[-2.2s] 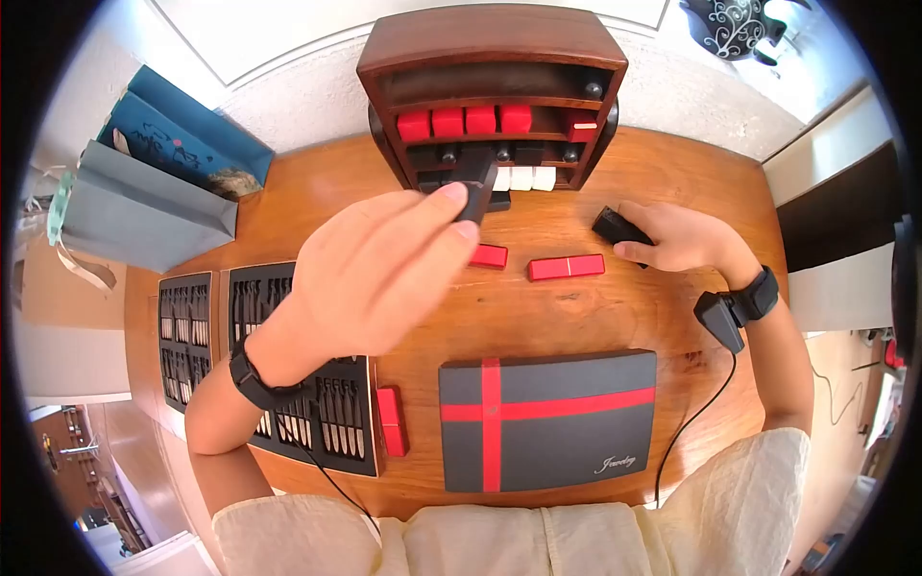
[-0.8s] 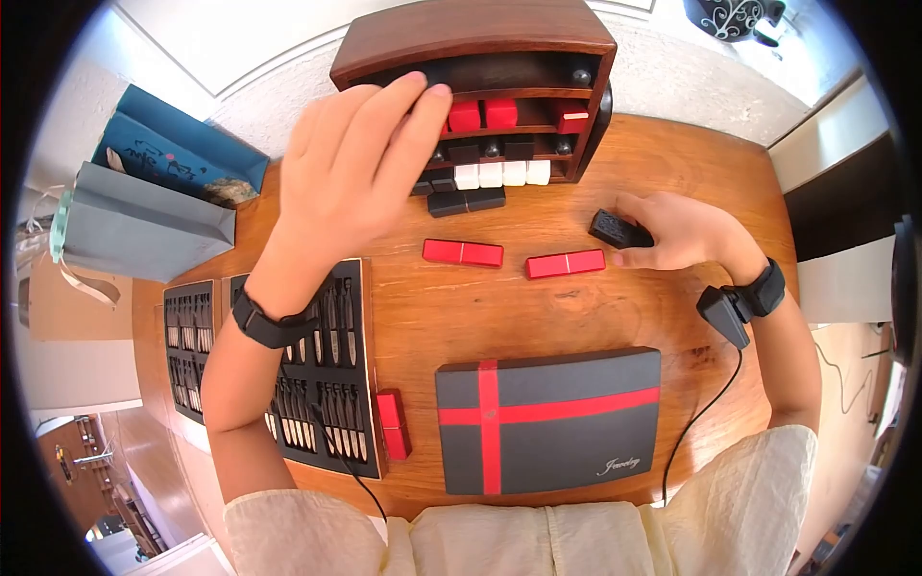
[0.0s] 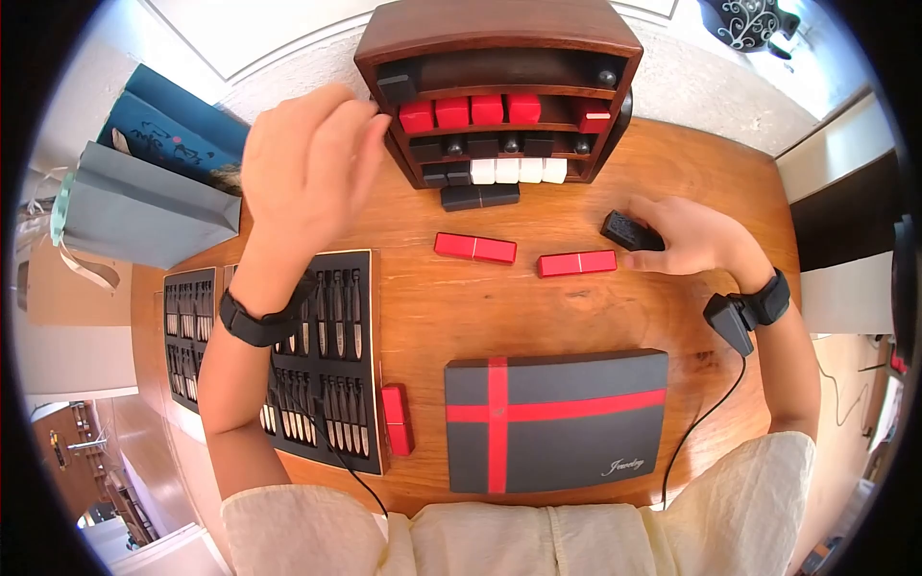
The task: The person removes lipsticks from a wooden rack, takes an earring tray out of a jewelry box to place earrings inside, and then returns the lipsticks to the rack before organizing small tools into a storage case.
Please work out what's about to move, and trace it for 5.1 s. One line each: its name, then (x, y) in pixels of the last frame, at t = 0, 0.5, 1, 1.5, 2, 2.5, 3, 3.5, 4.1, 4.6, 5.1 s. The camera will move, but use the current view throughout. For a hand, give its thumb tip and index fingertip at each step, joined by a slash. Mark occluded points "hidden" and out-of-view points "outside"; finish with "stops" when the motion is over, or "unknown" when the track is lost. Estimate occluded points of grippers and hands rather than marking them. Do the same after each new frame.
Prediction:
black square lipstick: (395, 86) (395, 86) (395, 86) (395, 86) (395, 86) (395, 86) (395, 86) (395, 86) hidden hidden (539, 62)
black textured lipstick: (631, 233) (638, 201) (552, 282) (524, 302) (602, 153) (467, 96) (526, 71) (572, 65) (571, 73) stops
left hand: (363, 116)/(368, 103) (379, 172)/(375, 161) (511, 321)/(520, 258) (459, 249)/(511, 280) (464, 252)/(496, 253) (459, 154)/(463, 108) (495, 130)/(510, 89) (531, 106)/(548, 75) (392, 114)/(403, 72) (491, 105)/(525, 61) (517, 96)/(521, 71)
right hand: (628, 261)/(636, 226) (653, 241)/(660, 212) (581, 303)/(573, 250) (550, 362)/(524, 291) (617, 190)/(606, 112) (498, 140)/(473, 92) (609, 105)/(619, 100) (594, 102)/(641, 96) (580, 89)/(637, 105) (603, 91)/(639, 106) (604, 97)/(634, 112)

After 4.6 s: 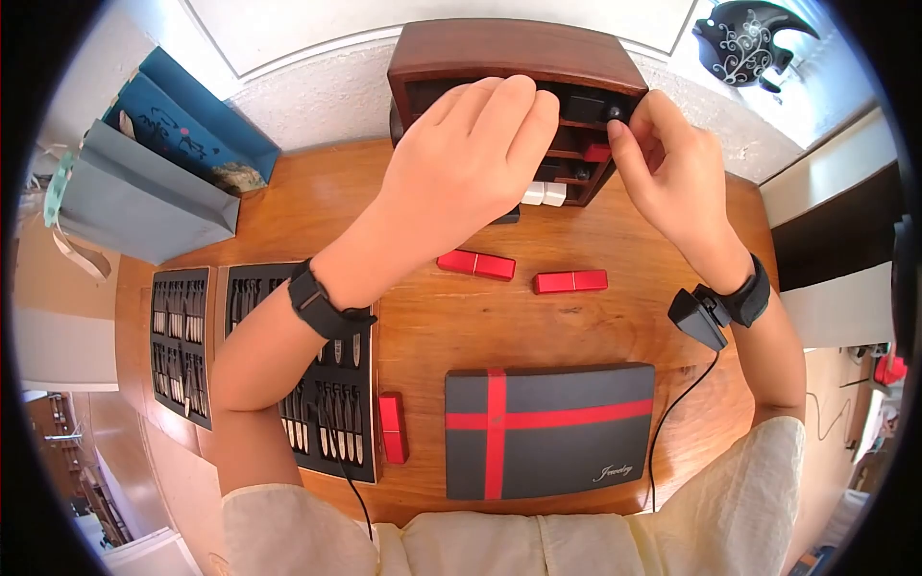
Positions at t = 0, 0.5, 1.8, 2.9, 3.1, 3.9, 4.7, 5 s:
black lipstick with thin band: (507, 216) (507, 216) (507, 216) (490, 259) (523, 290) (524, 323) (510, 104) (519, 97)
red square lipstick: (475, 264) (475, 264) (472, 286) (479, 296) stops
left hand: (510, 131)/(548, 95) (534, 124)/(543, 102) (453, 288)/(461, 264) (463, 261)/(454, 239) (492, 277)/(494, 273) (518, 348)/(532, 294) (475, 149)/(510, 116) (495, 119)/(521, 89)
right hand: (609, 125)/(640, 140) (609, 130)/(635, 145) (580, 319)/(590, 284) (563, 310)/(589, 280) (553, 307)/(563, 270) (551, 335)/(536, 291) (586, 248)/(581, 231) (594, 243)/(588, 233)

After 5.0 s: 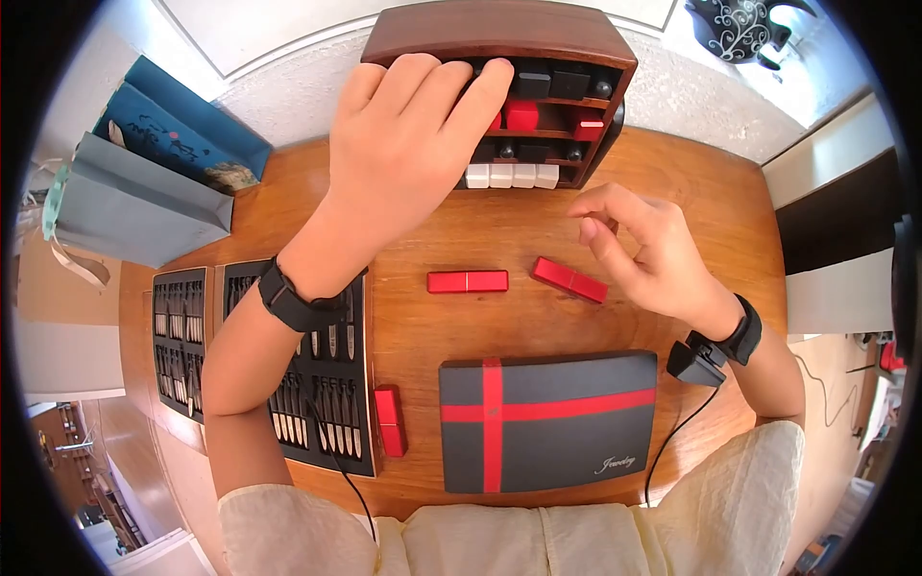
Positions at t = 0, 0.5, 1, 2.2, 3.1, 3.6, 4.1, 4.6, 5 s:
red square lipstick: (467, 282) (467, 282) (466, 282) (490, 263) (475, 302) (424, 97) (440, 86) (450, 86) (453, 83)
red square lipstick: (571, 281) (571, 281) (569, 277) (572, 289) (515, 304) (539, 305) (566, 265) (563, 258) (558, 253)
left hand: (476, 100)/(499, 67) (468, 115)/(477, 84) (444, 292)/(440, 254) (481, 293)/(491, 234) (479, 330)/(490, 276) (422, 160)/(428, 127) (448, 105)/(467, 73) (439, 117)/(458, 76) (522, 283)/(554, 241)
right hand: (587, 225)/(580, 215) (579, 250)/(587, 231) (576, 297)/(593, 263) (578, 320)/(568, 262) (538, 318)/(525, 280) (560, 314)/(549, 282) (568, 284)/(568, 247) (574, 265)/(568, 235) (570, 259)/(563, 225)

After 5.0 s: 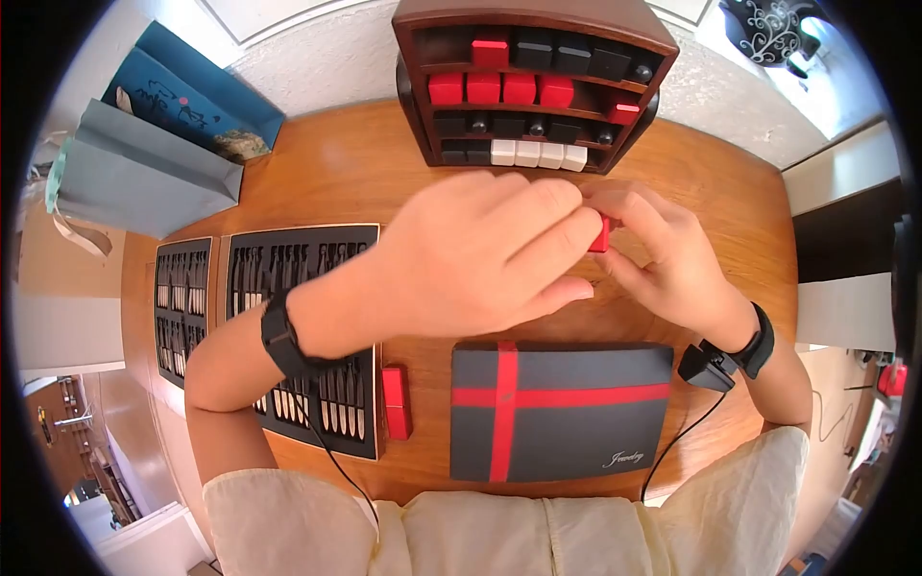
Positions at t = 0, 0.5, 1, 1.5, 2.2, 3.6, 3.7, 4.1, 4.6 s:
red square lipstick: (598, 235) (605, 143) (598, 99) (589, 102) stops
red lipstick with flower emblem: (396, 402) (396, 402) (396, 402) (396, 402) (401, 417) (535, 276) (526, 301) (541, 231) (522, 208)
left hand: (551, 266)/(590, 223) (567, 199)/(622, 177) (555, 134)/(597, 102) (566, 124)/(572, 108) (404, 428)/(381, 356) (513, 388)/(454, 161) (496, 391)/(456, 181) (485, 319)/(524, 304) (498, 281)/(517, 251)
right hand: (597, 245)/(594, 208) (639, 191)/(650, 147) (631, 139)/(639, 135) (612, 121)/(643, 151) (637, 131)/(657, 177) (521, 311)/(517, 244) (520, 313)/(518, 246) (530, 231)/(537, 265) (529, 201)/(530, 260)

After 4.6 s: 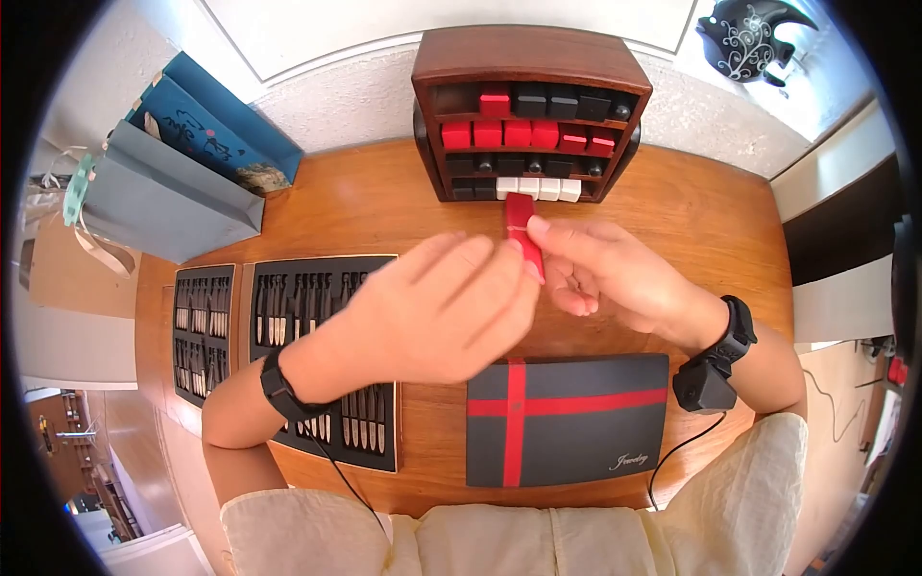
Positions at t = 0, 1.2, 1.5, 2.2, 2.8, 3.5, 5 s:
red lipstick with flower emblem: (523, 236) (470, 104) (462, 100) stops
left hand: (506, 297)/(520, 270) (449, 121)/(461, 95) (452, 134)/(465, 110) (499, 239)/(485, 231) (502, 316)/(492, 286) (508, 319)/(503, 269) (489, 364)/(467, 317)
right hand: (528, 230)/(532, 279) (605, 242)/(590, 249) (614, 231)/(600, 236) (631, 232)/(618, 242) (656, 233)/(638, 239) (647, 241)/(636, 255) (637, 285)/(638, 302)

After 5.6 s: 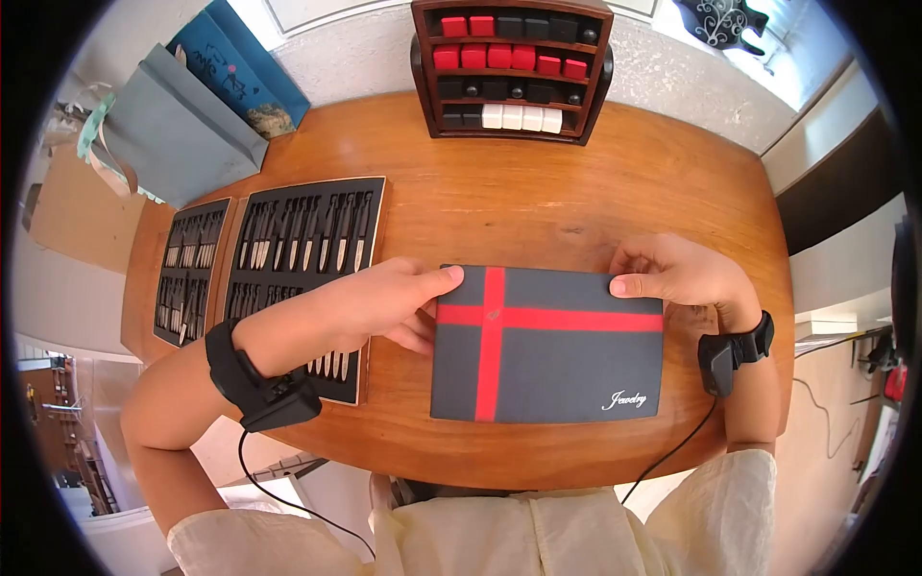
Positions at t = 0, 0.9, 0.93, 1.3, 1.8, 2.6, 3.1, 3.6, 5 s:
jewelry box lid with red ribbon: (549, 344) (576, 354) (580, 353) (670, 304) (560, 204) (721, 260) (694, 284) (695, 304) (694, 304)
left hand: (463, 265)/(451, 300) (494, 271)/(453, 273) (497, 279)/(459, 271) (619, 332)/(572, 269) (452, 286)/(461, 246) (482, 268)/(488, 255) (462, 257)/(486, 249) (480, 294)/(494, 273) (514, 281)/(499, 262)
right hand: (610, 286)/(615, 285) (665, 300)/(645, 274) (675, 303)/(651, 276) (827, 290)/(772, 286) (695, 155)/(646, 164) (765, 268)/(768, 251) (717, 214)/(715, 181) (713, 225)/(716, 218) (580, 259)/(583, 258)

